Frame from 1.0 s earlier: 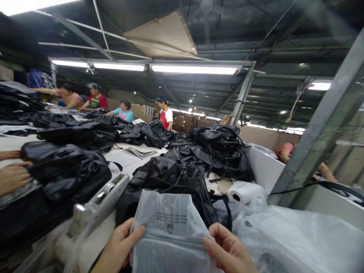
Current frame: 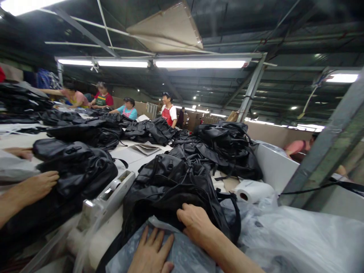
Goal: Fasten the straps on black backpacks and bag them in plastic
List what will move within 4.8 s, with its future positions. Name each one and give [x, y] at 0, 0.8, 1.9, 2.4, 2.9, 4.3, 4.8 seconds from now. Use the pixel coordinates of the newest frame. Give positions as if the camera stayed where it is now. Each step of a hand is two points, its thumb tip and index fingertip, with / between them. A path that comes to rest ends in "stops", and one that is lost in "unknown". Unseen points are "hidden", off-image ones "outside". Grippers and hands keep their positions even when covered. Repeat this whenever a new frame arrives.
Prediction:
translucent printed plastic bag: [168, 250] [178, 244] hidden hidden hidden hidden hidden
left hand: [169, 266]/[175, 238] [177, 231]/[173, 215] unknown
right hand: [187, 228]/[179, 220] [182, 203]/[183, 203] [187, 217]/[182, 218] [183, 227]/[180, 230] [177, 257]/[176, 255] [253, 268]/[241, 259] [254, 260]/[248, 262]

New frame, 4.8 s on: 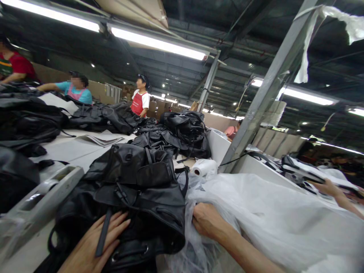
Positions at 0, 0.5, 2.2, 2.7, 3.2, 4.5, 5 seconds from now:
black backpack: [126, 199] [128, 200] hidden hidden [119, 204] [134, 179] [133, 179]
black plastic buckle: hidden hidden [134, 267] [127, 265] [122, 203] [148, 177] [137, 178]
right hand: [196, 218]/[192, 221] [195, 219]/[190, 222] outside/[123, 261] outside/[112, 263] [109, 223]/[105, 204] [143, 170]/[147, 177] [139, 175]/[138, 178]

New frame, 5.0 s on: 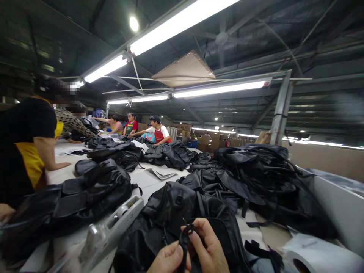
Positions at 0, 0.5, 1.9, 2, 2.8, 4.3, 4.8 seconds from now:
black backpack: [182, 231] [181, 233] [185, 250] [182, 250] [182, 255] hidden [161, 214]
black plastic buckle: [187, 231] [183, 233] outside outside outside hidden hidden
left hand: [178, 243]/[185, 265] [179, 246]/[183, 272] [130, 268]/[129, 268] [124, 267]/outside [116, 264]/outside unknown
right hand: [189, 229]/[189, 232] [187, 233]/[182, 226] outside outside outside unknown

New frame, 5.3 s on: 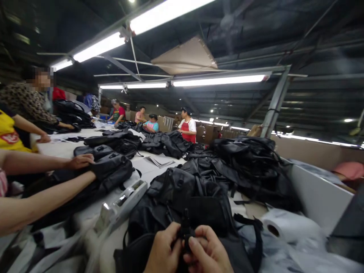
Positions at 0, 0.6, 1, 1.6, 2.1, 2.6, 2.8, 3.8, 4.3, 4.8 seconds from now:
left hand: [184, 241]/[188, 244] [181, 239]/[186, 240] [179, 241]/[185, 239] [177, 241]/[185, 242] [175, 240]/[183, 242] [174, 242]/[182, 237] [176, 242]/[185, 244] [180, 243]/[187, 239] [179, 239]/[185, 241] [181, 238]/[186, 243]

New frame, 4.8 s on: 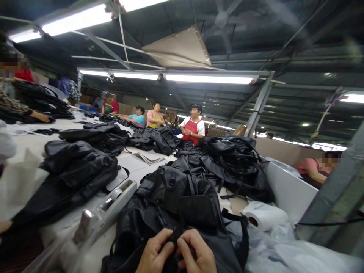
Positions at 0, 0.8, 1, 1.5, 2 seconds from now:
black plastic buckle: [178, 231] [180, 235] [181, 238] [152, 231] [172, 245]
left hand: [175, 242]/[180, 246] [178, 263]/[181, 258] [179, 252]/[181, 258] [153, 243]/[159, 245] [176, 262]/[180, 266]

